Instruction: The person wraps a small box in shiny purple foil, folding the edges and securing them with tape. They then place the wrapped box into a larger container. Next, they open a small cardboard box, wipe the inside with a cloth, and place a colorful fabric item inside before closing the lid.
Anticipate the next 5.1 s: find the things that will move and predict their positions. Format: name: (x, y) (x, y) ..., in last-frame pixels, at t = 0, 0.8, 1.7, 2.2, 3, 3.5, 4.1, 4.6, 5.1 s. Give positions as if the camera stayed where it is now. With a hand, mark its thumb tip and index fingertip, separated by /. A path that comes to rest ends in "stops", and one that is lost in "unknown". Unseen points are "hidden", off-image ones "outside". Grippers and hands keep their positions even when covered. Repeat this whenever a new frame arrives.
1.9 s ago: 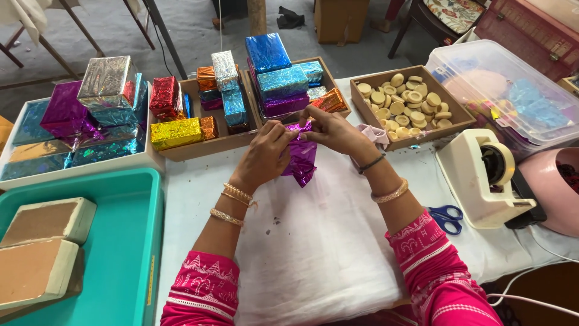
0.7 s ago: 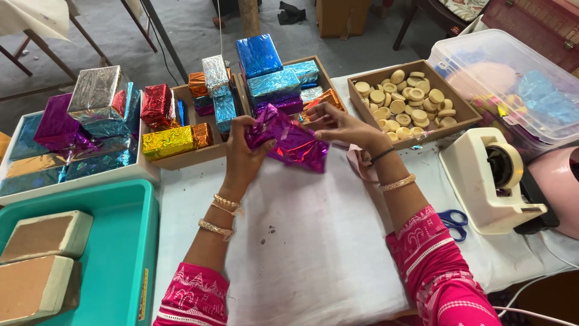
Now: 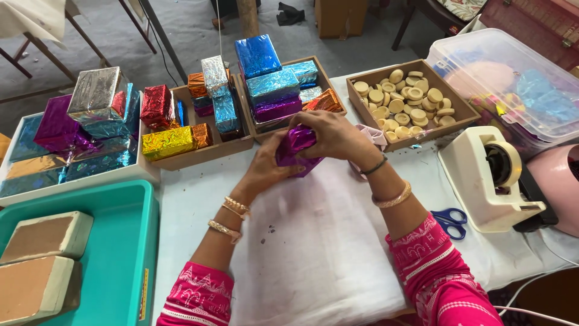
purple foil-wrapped box: (298, 151) (286, 152) (286, 155) (285, 154) (284, 157) (283, 157) (281, 156) stops
left hand: (305, 172)/(295, 131) (290, 149)/(279, 127) (285, 139)/(274, 129) (290, 140)/(274, 126) (278, 136)/(271, 126) (275, 131)/(272, 126) (275, 132)/(271, 112) (279, 155)/(273, 123) (277, 138)/(274, 127)
right hand: (300, 156)/(294, 127) (296, 131)/(292, 119) (296, 145)/(295, 134) (292, 129)/(297, 123) (283, 145)/(284, 126) (285, 145)/(291, 127) (283, 148)/(291, 130) (285, 138)/(288, 125) (288, 135)/(287, 117)

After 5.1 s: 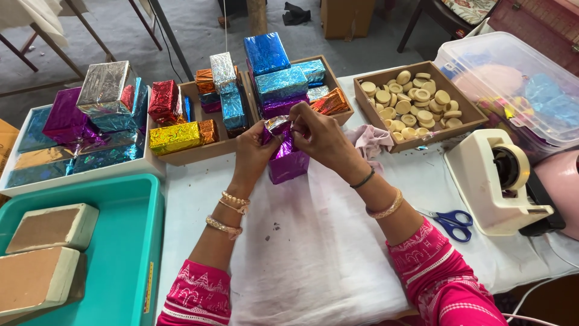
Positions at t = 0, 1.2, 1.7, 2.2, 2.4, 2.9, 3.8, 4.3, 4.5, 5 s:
purple foil-wrapped box: (286, 154) (290, 156) (288, 157) (293, 156) (292, 149) (289, 143) (293, 144) (292, 153) (291, 154) (290, 158)
left hand: (285, 136)/(282, 125) (276, 126)/(281, 120) (279, 151)/(263, 147) (285, 146)/(282, 142) (296, 151)/(290, 147) (302, 159)/(291, 139) (302, 158)/(294, 140) (277, 136)/(276, 123) (278, 138)/(265, 113) (280, 138)/(279, 132)
right hand: (296, 134)/(296, 115) (291, 146)/(288, 134) (289, 147)/(279, 132) (291, 147)/(282, 125) (294, 143)/(283, 123) (287, 123)/(286, 107) (294, 129)/(296, 111) (289, 136)/(287, 113) (289, 137)/(287, 114) (292, 136)/(294, 126)

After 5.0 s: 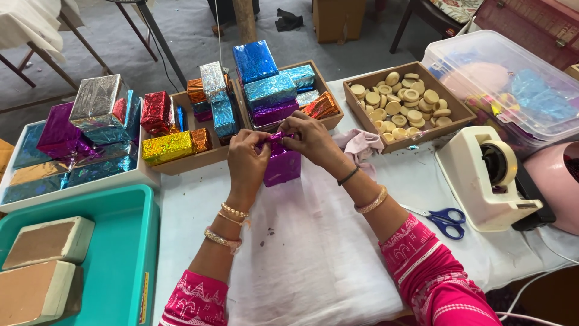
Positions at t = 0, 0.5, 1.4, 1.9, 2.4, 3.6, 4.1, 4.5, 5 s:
left hand: (270, 143)/(269, 137) (269, 147)/(269, 144) (268, 144)/(272, 143) (276, 146)/(271, 136) (267, 148)/(269, 143) (272, 160)/(283, 147) (275, 164)/(283, 149) (278, 164)/(281, 150) (274, 154)/(275, 141)
right hand: (282, 140)/(284, 130) (285, 144)/(287, 139) (286, 144)/(284, 140) (282, 144)/(280, 137) (284, 147)/(285, 141) (296, 156)/(288, 147) (324, 179)/(318, 156) (472, 179)/(478, 166) (506, 181)/(513, 187)

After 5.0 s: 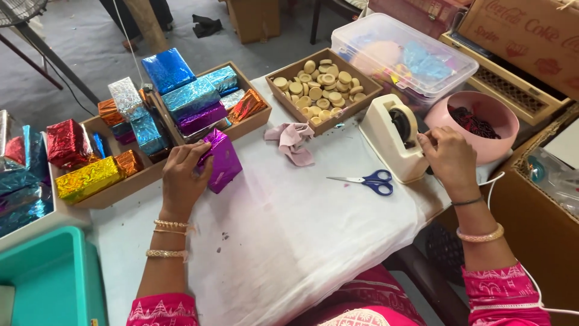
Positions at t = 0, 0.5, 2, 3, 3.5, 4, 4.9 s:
piece of clear tape: hidden (423, 139) (432, 157) (289, 148) (217, 144) hidden hidden
right hand: (419, 136)/(426, 141) (426, 141)/(430, 142) (432, 162)/(441, 158) (289, 161)/(294, 159) (215, 139)/(222, 134) (213, 144)/(222, 133) (228, 150)/(216, 135)

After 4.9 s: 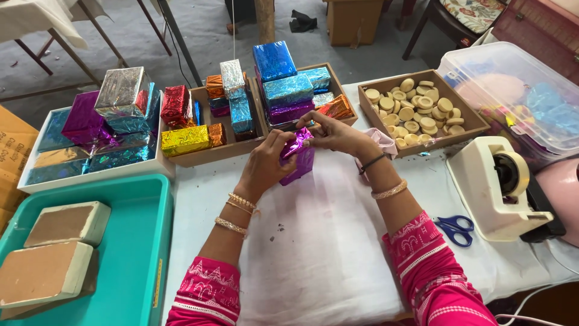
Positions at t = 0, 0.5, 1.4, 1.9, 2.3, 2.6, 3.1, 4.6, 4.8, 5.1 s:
purple foil-wrapped box: (297, 157) (296, 156) (309, 123) (267, 97) (196, 79) (111, 68) (93, 87) (118, 82) stops
small brown cardboard box with cream sides: (45, 273) (45, 273) (45, 273) (45, 273) (45, 273) (45, 273) (45, 273) (45, 273) (45, 273) (63, 270)
left hand: (294, 156)/(293, 136) (298, 166)/(286, 138) (293, 148)/(282, 120) (263, 125)/(247, 106) (200, 113)/(181, 94) (116, 98)/(105, 85) (71, 99)/(75, 98) (92, 167)/(77, 166) (84, 224)/(54, 217) (84, 264)/(41, 235)
right hand: (305, 145)/(298, 128) (315, 134)/(306, 129) (326, 124)/(323, 93) (323, 127)/(312, 127) (281, 169)/(285, 174) (282, 176)/(289, 178) (284, 180)/(290, 178) (281, 181)/(285, 179) stops

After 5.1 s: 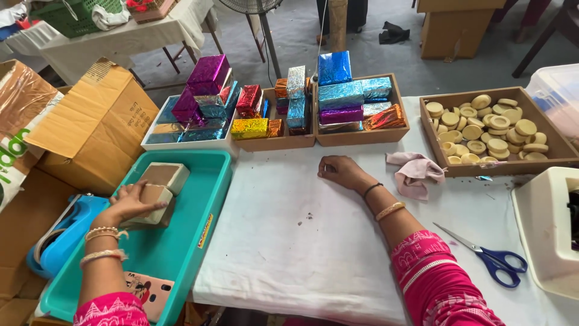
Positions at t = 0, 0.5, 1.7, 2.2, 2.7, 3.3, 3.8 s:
small brown cardboard box with cream sides: (148, 203) (148, 189) (339, 185) (327, 166) (331, 162) (322, 149) (316, 151)
pale pink cloth: (414, 172) (414, 172) (395, 173) (331, 159) (359, 141) (357, 142) (347, 150)
left hand: (164, 207)/(144, 181) (165, 192)/(150, 164) (340, 210)/(356, 168) (358, 184)/(327, 145) (349, 176)/(330, 143) (338, 158)/(323, 141) (311, 146)/(314, 144)
right hand: (319, 174)/(323, 172) (317, 176)/(320, 173) (392, 160)/(385, 154) (335, 148)/(332, 140) (354, 140)/(350, 136) (359, 130)/(356, 129) (348, 132)/(349, 130)

